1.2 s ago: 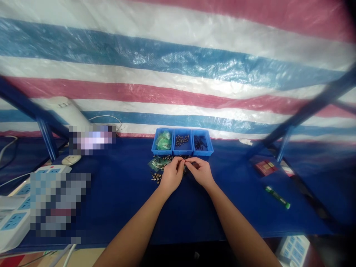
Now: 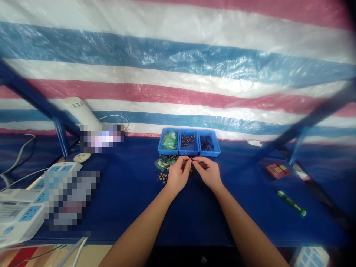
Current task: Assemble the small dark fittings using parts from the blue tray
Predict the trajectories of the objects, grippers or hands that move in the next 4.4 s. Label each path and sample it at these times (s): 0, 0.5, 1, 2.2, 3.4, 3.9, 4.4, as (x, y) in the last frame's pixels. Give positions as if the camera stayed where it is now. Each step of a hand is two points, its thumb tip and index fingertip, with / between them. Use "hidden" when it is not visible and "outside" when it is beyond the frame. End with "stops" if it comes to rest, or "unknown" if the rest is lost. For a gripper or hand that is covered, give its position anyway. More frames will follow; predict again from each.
left hand: (191, 163)/(191, 163) (190, 163)/(190, 164) (190, 163)/(190, 161) (185, 161)/(186, 162) (189, 162)/(189, 161) (194, 172)/(193, 177) (183, 158)/(182, 158)
right hand: (195, 164)/(193, 161) (195, 164)/(193, 161) (194, 163)/(193, 161) (192, 163)/(189, 160) (208, 148)/(203, 144) (193, 160)/(192, 146) (191, 160)/(188, 156)

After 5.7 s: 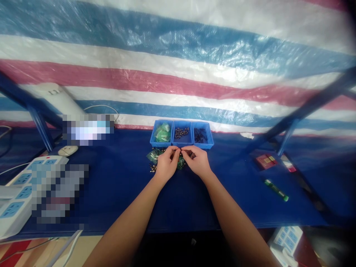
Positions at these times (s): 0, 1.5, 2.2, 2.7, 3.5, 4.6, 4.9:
right hand: (184, 152)/(181, 150) (185, 152)/(182, 148) (184, 153)/(181, 149) (185, 152)/(182, 148) (184, 152)/(181, 149) (191, 153)/(189, 151) (190, 154)/(189, 153)

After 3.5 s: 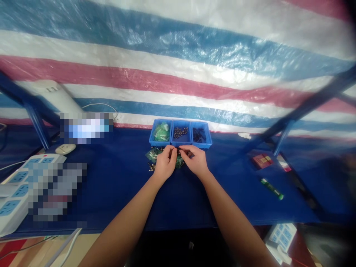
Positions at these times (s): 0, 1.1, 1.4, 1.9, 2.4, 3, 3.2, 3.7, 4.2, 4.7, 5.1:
right hand: (182, 151)/(180, 148) (189, 152)/(188, 150) (189, 153)/(188, 152) (184, 149)/(185, 149) (183, 153)/(182, 151) (181, 152)/(179, 149) (181, 151)/(179, 148) (182, 151)/(180, 147) (181, 152)/(179, 147) stops

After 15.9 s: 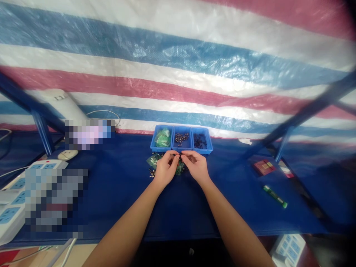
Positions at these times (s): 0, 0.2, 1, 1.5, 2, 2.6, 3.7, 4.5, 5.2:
right hand: (183, 157)/(182, 153) (183, 157)/(181, 153) (184, 156)/(183, 152) (185, 155)/(185, 154) (202, 147)/(200, 144) (188, 161)/(183, 158) (185, 156)/(184, 154) stops

